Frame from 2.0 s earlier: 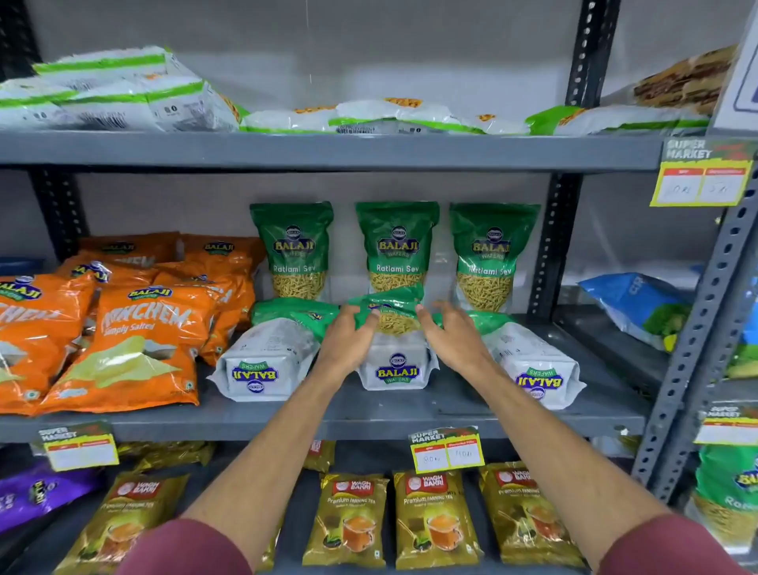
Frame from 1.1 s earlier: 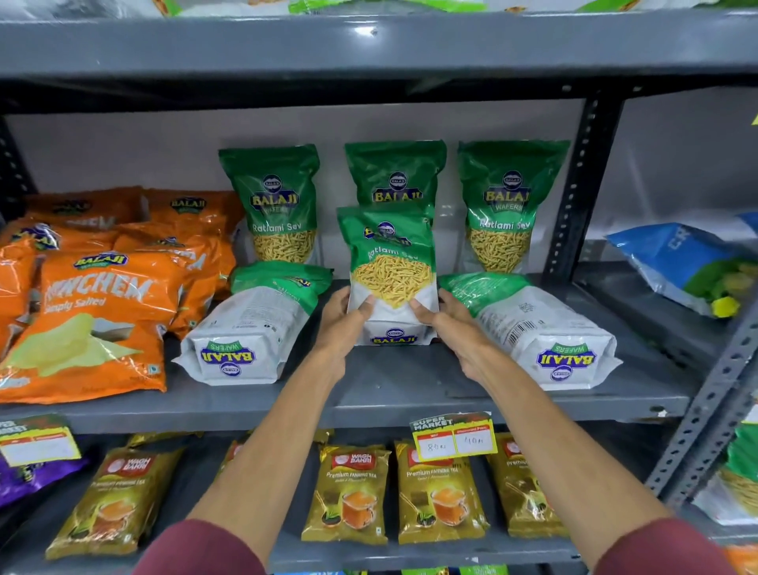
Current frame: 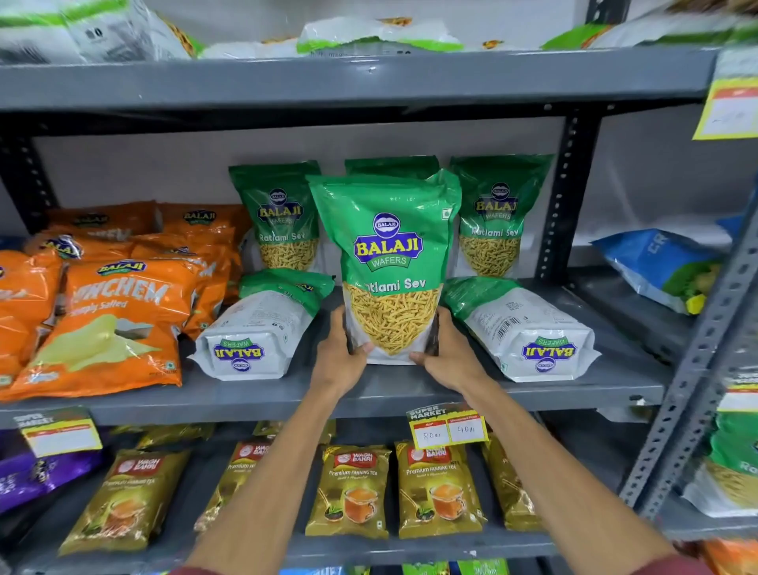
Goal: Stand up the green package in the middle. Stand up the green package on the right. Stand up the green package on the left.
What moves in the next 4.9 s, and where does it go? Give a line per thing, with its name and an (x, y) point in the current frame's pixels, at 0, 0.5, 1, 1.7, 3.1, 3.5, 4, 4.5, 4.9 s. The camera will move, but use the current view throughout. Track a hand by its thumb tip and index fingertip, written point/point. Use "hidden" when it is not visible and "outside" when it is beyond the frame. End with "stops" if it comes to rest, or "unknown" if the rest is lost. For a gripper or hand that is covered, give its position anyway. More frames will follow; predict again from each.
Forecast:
green Balaji Ratlami Sev pouch: (516, 325) (516, 325) (519, 323) (511, 255) (503, 253) (522, 263) (545, 269) stops
left hand: (371, 344)/(349, 307) (417, 344)/(402, 313) (512, 316)/(505, 331) (491, 323)/(480, 288) (459, 279)/(471, 285) (473, 295)/(478, 305) (484, 312)/(473, 300) (312, 284)/(320, 283) (247, 307)/(239, 323)
right hand: (407, 358)/(426, 314) (462, 303)/(476, 277) (548, 302)/(555, 329) (524, 322)/(548, 285) (538, 290)/(528, 289) (562, 306)/(546, 298) (595, 321)/(608, 290) (364, 325)/(350, 318) (270, 310)/(283, 335)

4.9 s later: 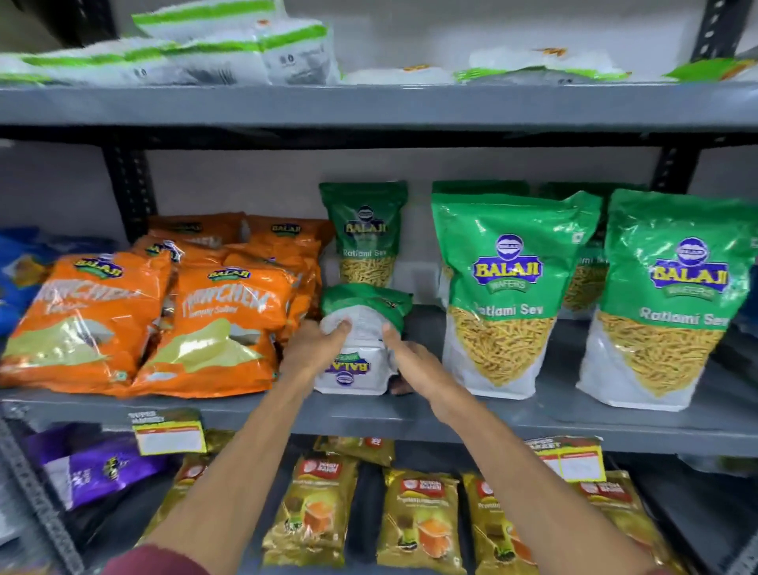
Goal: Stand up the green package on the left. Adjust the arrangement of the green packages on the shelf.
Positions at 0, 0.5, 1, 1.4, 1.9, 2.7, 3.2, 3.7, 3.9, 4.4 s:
green Balaji Ratlami Sev pouch: (359, 337) (368, 288) (368, 277) (356, 270) (361, 269) (363, 278) (357, 287) stops
left hand: (349, 320)/(335, 336) (356, 331)/(329, 292) (360, 334)/(324, 291) (361, 310)/(336, 298) (320, 291)/(337, 296) (316, 312)/(336, 321) (305, 325)/(315, 320) (481, 349)/(454, 320) (479, 356)/(463, 337) (584, 358)/(557, 322)
right hand: (379, 325)/(381, 351) (368, 344)/(397, 310) (374, 347)/(396, 308) (335, 377)/(347, 335) (379, 306)/(399, 291) (380, 334)/(398, 322) (381, 353)/(400, 328) (524, 338)/(532, 328) (526, 345)/(528, 338) (701, 340)/(727, 326)

